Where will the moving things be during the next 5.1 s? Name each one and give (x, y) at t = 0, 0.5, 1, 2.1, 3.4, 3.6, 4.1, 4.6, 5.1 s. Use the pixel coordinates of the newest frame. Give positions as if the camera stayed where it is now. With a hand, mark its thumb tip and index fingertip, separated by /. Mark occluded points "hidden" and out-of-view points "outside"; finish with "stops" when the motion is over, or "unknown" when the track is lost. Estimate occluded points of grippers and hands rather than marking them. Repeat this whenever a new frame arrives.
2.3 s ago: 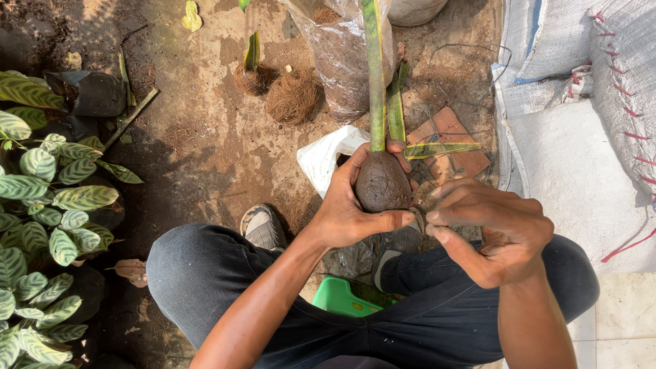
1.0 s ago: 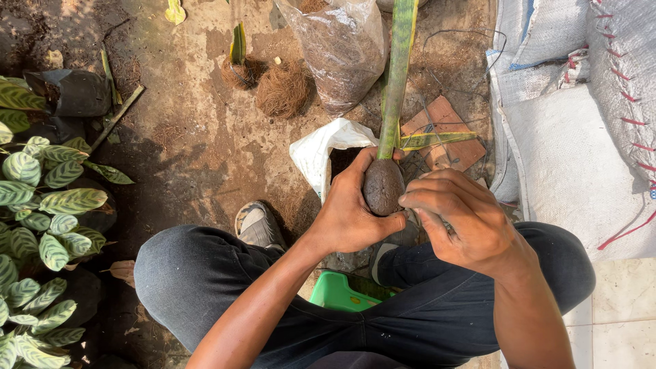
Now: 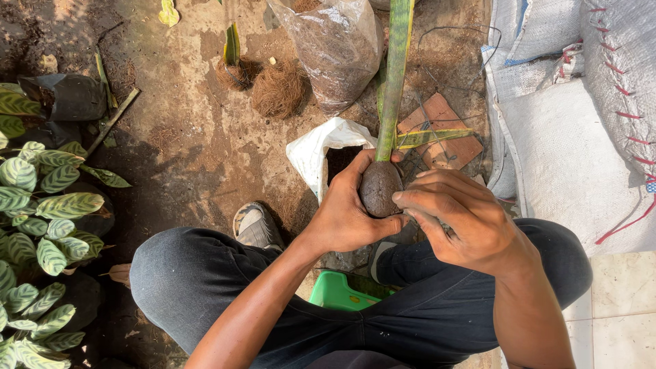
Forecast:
brown soil ball with a snake plant leaf: (380, 189) (383, 190) (371, 175) (369, 171) (359, 173) (363, 172) (361, 172) (361, 175) (363, 177)
left hand: (405, 220)/(397, 158) (411, 226)/(403, 163) (388, 203)/(388, 147) (384, 196)/(385, 139) (371, 166)/(367, 138) (363, 170)/(361, 140) (371, 179)/(362, 138) (362, 162)/(359, 141) (369, 171)/(365, 145)
right hand: (409, 214)/(406, 195) (449, 192)/(460, 181) (397, 297)/(399, 277) (400, 266)/(402, 244) (371, 209)/(386, 185) (366, 212)/(390, 186) (368, 205)/(386, 188) (369, 204)/(375, 192) (366, 209)/(387, 182)

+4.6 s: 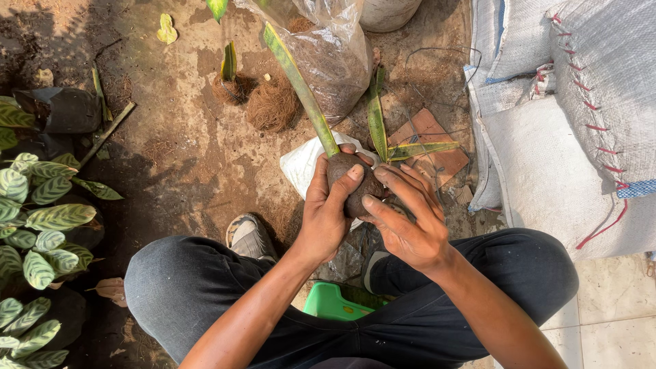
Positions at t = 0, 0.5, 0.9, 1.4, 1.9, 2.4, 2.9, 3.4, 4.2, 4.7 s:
left hand: (355, 172)/(352, 151) (362, 180)/(357, 155) (365, 213)/(362, 156) (369, 213)/(365, 157) (366, 202)/(363, 157) (367, 194)/(360, 156) (358, 176)/(360, 158) (359, 175)/(355, 159) (365, 202)/(360, 155) (361, 208)/(358, 157)
right hand: (362, 212)/(369, 199) (359, 217)/(379, 190) (364, 225)/(384, 201) (363, 222)/(383, 207) (372, 210)/(378, 207) (368, 216)/(367, 212) (365, 221)/(378, 198) (368, 211)/(362, 207) (363, 214)/(379, 192) (363, 223)/(390, 198)

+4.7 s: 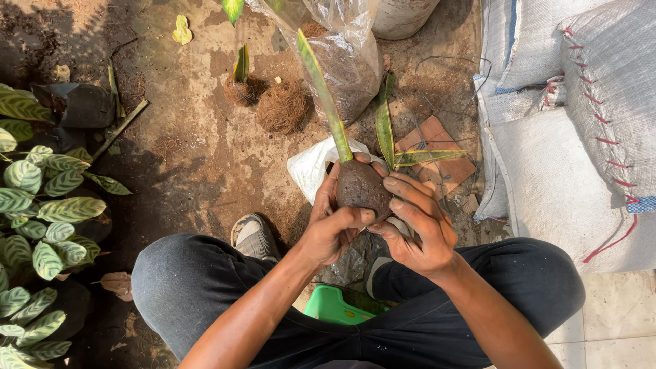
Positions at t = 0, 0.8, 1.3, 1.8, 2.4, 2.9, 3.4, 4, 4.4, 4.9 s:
brown soil ball with a snake plant leaf: (362, 190) (358, 185) (361, 205) (373, 217) (386, 208) (387, 197) (379, 203) (389, 205) (382, 200) (369, 205)
left hand: (366, 212)/(365, 162) (353, 167)/(355, 153) (350, 175)/(366, 167) (387, 200)/(380, 199) (385, 180)/(390, 180) (381, 171)/(392, 165) (379, 173)/(386, 176) (378, 171)/(393, 177) (369, 170)/(383, 177) (385, 173)/(379, 184)
right hand: (367, 227)/(395, 203) (357, 231)/(381, 183) (346, 247)/(387, 190) (405, 217)/(400, 147) (461, 197)/(413, 150) (479, 158)/(412, 130) (400, 195)/(404, 135) (433, 193)/(415, 147) (444, 157)/(387, 142) (412, 164)/(390, 142)

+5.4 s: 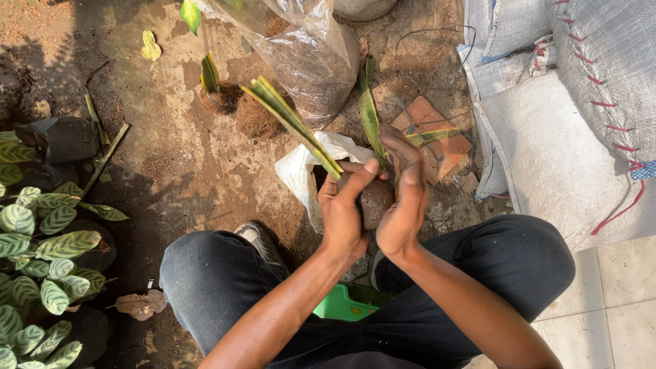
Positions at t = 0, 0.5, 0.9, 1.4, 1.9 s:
brown soil ball with a snake plant leaf: (369, 200) (380, 186) (377, 194) (369, 194) (371, 194)
left hand: (369, 166)/(366, 168) (397, 188)/(381, 153) (391, 205)/(375, 167) (383, 203)/(367, 170) (374, 178)/(372, 153)
right hand: (413, 170)/(387, 138) (441, 138)/(393, 132) (437, 148)/(390, 143) (445, 148)/(389, 139) (452, 149)/(392, 140)

